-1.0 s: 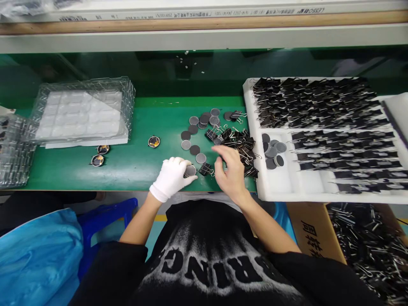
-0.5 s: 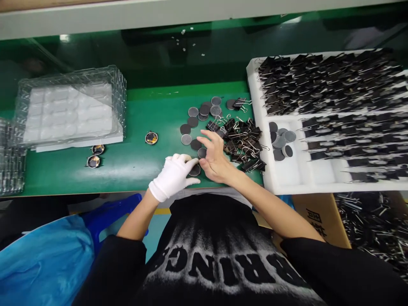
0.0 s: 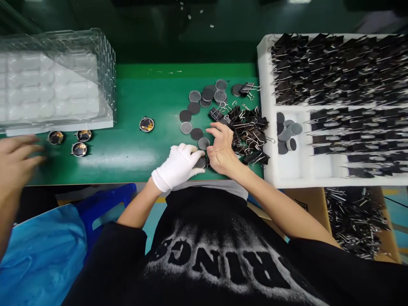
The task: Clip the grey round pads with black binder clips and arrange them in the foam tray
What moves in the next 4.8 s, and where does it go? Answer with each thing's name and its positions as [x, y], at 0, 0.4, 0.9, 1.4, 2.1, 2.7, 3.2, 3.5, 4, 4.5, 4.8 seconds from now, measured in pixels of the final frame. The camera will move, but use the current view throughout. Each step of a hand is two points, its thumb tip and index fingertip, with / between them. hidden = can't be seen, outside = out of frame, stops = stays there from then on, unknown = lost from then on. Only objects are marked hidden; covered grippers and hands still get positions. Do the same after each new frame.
round watch case with grey pad: [201, 162] [203, 160] [203, 160] [201, 159] [193, 152] [195, 156] [197, 160] [201, 160] [203, 160] [206, 159] [229, 164]
black binder clip: [208, 162] [209, 162] [210, 162] [208, 161] [191, 159] [186, 160] [189, 161] [193, 162] [196, 161] [197, 158] [218, 162]
black binder clip: hidden hidden hidden hidden [248, 150] [219, 158] [216, 159] [214, 159] [211, 161] [213, 159] [235, 163]
left hand: [203, 170]/[200, 154] [206, 169]/[203, 153] [207, 169]/[204, 153] [204, 167]/[205, 148] [201, 166]/[193, 144] [196, 166]/[192, 146] [197, 168]/[195, 152] [201, 168]/[198, 152] [204, 168]/[202, 152] [192, 145]/[201, 147] [211, 152]/[212, 150]
right hand: [209, 149]/[206, 129] [211, 146]/[208, 128] [212, 144]/[209, 129] [214, 144]/[208, 128] [251, 154]/[248, 156] [214, 152]/[220, 155] [204, 139]/[203, 123] [208, 140]/[204, 133] [210, 141]/[203, 136] [224, 160]/[220, 152] [239, 167]/[234, 158]

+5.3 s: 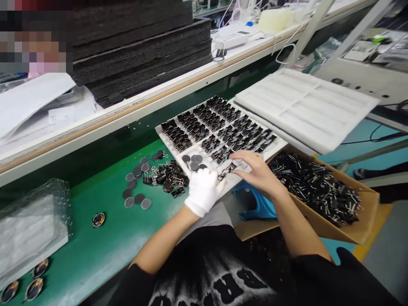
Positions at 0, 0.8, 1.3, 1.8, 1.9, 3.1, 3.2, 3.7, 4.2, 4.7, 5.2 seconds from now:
round watch case with gold insert: [99, 219] [99, 219] [100, 223] [123, 226] [130, 230] [149, 226] [149, 226] [152, 224] [144, 227] stops
black binder clip: hidden hidden [185, 199] [181, 198] [183, 197] [183, 197] [183, 197] [185, 199] [155, 219] [150, 224] [151, 227]
left hand: [224, 180]/[214, 179] [207, 190]/[203, 184] [123, 220]/[101, 215] [132, 224]/[125, 218] [138, 227]/[131, 220] [160, 228]/[147, 210] [161, 228]/[147, 210] [161, 226]/[153, 211] [152, 229]/[147, 211] stops
right hand: [232, 170]/[231, 159] [226, 170]/[218, 164] [190, 200]/[188, 201] [187, 203]/[183, 191] [190, 197]/[188, 185] [156, 223]/[158, 223] [155, 223]/[157, 221] [196, 200]/[191, 200] [163, 214]/[162, 219] [165, 209]/[152, 219] [141, 204]/[137, 192]

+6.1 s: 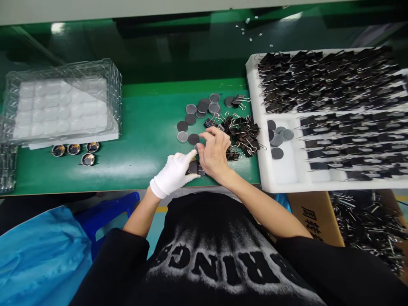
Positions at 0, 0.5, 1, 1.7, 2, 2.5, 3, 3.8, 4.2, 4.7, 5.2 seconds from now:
round watch case with gold insert: [193, 167] [186, 163] [197, 169] [200, 167] [204, 169] [206, 170] [206, 170] [247, 169] [338, 173] [334, 172] hidden
grey round pad: [193, 167] [195, 168] [197, 169] [200, 167] [204, 169] [206, 170] [206, 170] [248, 168] [340, 172] hidden hidden
black binder clip: [201, 170] [195, 170] [189, 169] [192, 169] [197, 170] [198, 172] [200, 171] [237, 167] [323, 171] [326, 171] hidden
black binder clip: hidden [227, 155] [220, 164] [210, 170] [211, 171] [213, 172] [212, 172] [253, 167] [347, 171] [336, 170] hidden
left hand: [197, 174]/[196, 151] [191, 179]/[195, 158] [193, 176]/[193, 158] [199, 177]/[193, 163] [204, 179]/[198, 163] [204, 179]/[201, 164] [207, 178]/[202, 164] [248, 174]/[235, 173] [332, 180]/[309, 171] [324, 176]/[311, 166] [280, 142]/[278, 127]
right hand: [200, 144]/[199, 135] [235, 156]/[233, 150] [227, 154]/[229, 159] [203, 147]/[203, 132] [209, 150]/[206, 137] [212, 151]/[208, 139] [210, 149]/[208, 140] [260, 174]/[258, 161] [340, 179]/[364, 171] [338, 176]/[362, 169] [321, 163]/[320, 142]

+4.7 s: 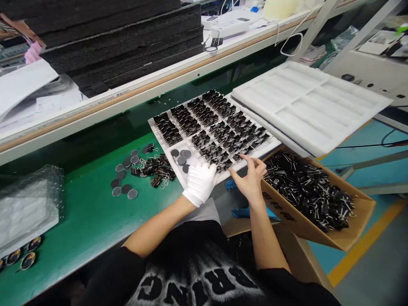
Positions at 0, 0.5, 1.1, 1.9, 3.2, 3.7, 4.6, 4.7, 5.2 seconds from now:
round watch case with gold insert: [27, 261] [27, 261] [27, 261] [28, 268] [95, 205] [119, 220] [121, 216] [126, 218] [136, 214]
round watch case with gold insert: outside outside outside outside [67, 238] [70, 232] stops
grey round pad: hidden [185, 169] [182, 166] [152, 196] [154, 206] [132, 213] [130, 213] [135, 215] [145, 211]
black binder clip: hidden hidden hidden hidden hidden [147, 189] [147, 189] [149, 187] [141, 208]
left hand: [220, 172]/[213, 169] [175, 167]/[172, 158] [146, 193]/[145, 184] [47, 252]/[13, 268] [106, 205]/[103, 207] [120, 227]/[128, 220] [135, 217]/[126, 210] [137, 219]/[132, 209] [146, 217]/[137, 214]
right hand: [231, 167]/[239, 156] [203, 168]/[194, 157] [183, 171]/[181, 168] [156, 199]/[148, 194] [155, 208]/[150, 201] [137, 211]/[133, 214] [151, 195]/[150, 189] [159, 190]/[158, 187] [153, 202]/[149, 206]

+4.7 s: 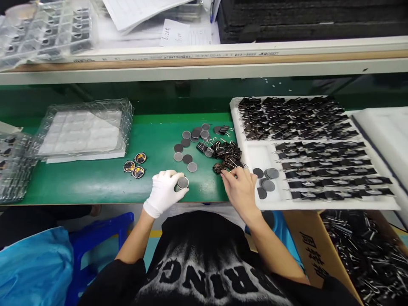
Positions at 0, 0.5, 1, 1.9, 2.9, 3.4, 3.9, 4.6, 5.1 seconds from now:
round watch case with gold insert: [182, 183] [192, 185] [196, 184] [205, 184] [214, 190] [189, 191] [200, 187] [201, 181] [203, 180]
grey round pad: [182, 182] [191, 184] [197, 185] [204, 186] [210, 189] [185, 189] [198, 187] [201, 183] [203, 182]
black binder clip: [218, 168] [205, 184] [207, 186] [211, 186] [214, 189] [190, 182] [193, 183] [195, 183] [198, 183]
black binder clip: hidden hidden hidden hidden [223, 151] [221, 152] [208, 184] stops
left hand: [185, 187]/[183, 176] [193, 190]/[185, 183] [202, 191]/[195, 179] [209, 192]/[206, 180] [212, 196]/[211, 178] [189, 192]/[185, 171] [195, 198]/[190, 172] [200, 190]/[197, 176] [204, 189]/[202, 173]
right hand: [225, 175]/[222, 172] [216, 184]/[207, 184] [210, 164]/[205, 161] [217, 164]/[212, 163] [227, 156]/[224, 148] [225, 148]/[223, 150] [211, 178]/[211, 180] [208, 163]/[204, 165] [208, 163]/[205, 165]

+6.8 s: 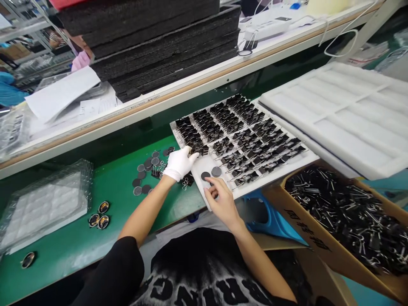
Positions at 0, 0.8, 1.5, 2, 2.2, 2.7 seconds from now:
round watch case with gold insert: [103, 207] [103, 207] [112, 206] [143, 212] [144, 213] [148, 211]
grey round pad: [206, 176] [206, 177] [164, 199] [152, 210] [148, 211] [153, 209]
left hand: [197, 154]/[191, 154] [181, 162]/[179, 157] [121, 207]/[115, 207] [152, 217]/[141, 202] [150, 216]/[147, 207] [156, 215]/[150, 204]
right hand: [207, 188]/[204, 178] [211, 182]/[205, 173] [162, 201]/[161, 200] [149, 210]/[148, 210] [147, 209]/[148, 208] [150, 191]/[154, 186]

